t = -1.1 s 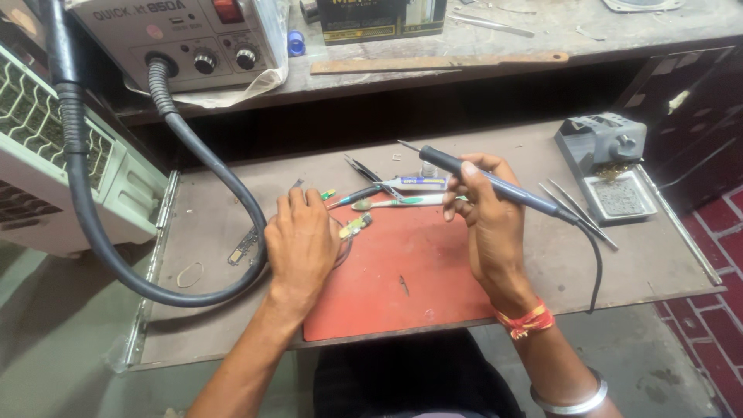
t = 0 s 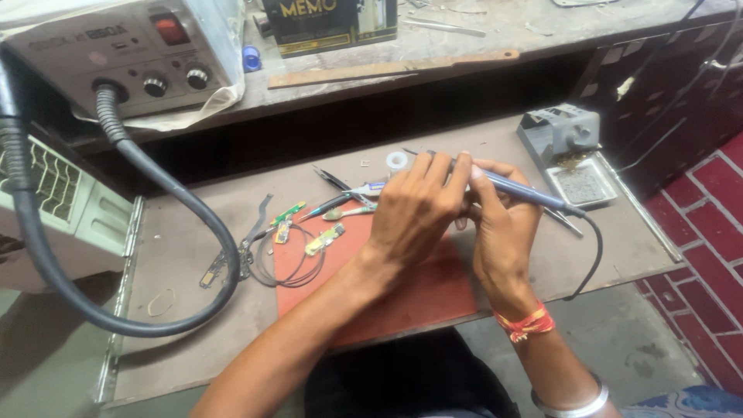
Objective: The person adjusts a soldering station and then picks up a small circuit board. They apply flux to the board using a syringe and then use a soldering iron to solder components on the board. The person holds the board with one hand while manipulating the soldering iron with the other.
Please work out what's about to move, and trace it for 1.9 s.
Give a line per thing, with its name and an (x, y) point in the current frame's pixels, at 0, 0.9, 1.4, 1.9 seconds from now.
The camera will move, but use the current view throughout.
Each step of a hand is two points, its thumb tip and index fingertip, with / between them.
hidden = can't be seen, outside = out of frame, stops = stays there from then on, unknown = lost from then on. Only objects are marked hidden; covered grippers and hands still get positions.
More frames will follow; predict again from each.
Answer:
blue-handled soldering iron: (490, 179) (589, 166) (662, 158) (667, 155)
left hand: (459, 194)/(458, 154) (545, 171)/(555, 136) (600, 179)/(628, 128) (616, 178)/(644, 131)
right hand: (475, 172)/(473, 166) (585, 153)/(582, 156) (669, 149)/(662, 159) (671, 145)/(671, 157)

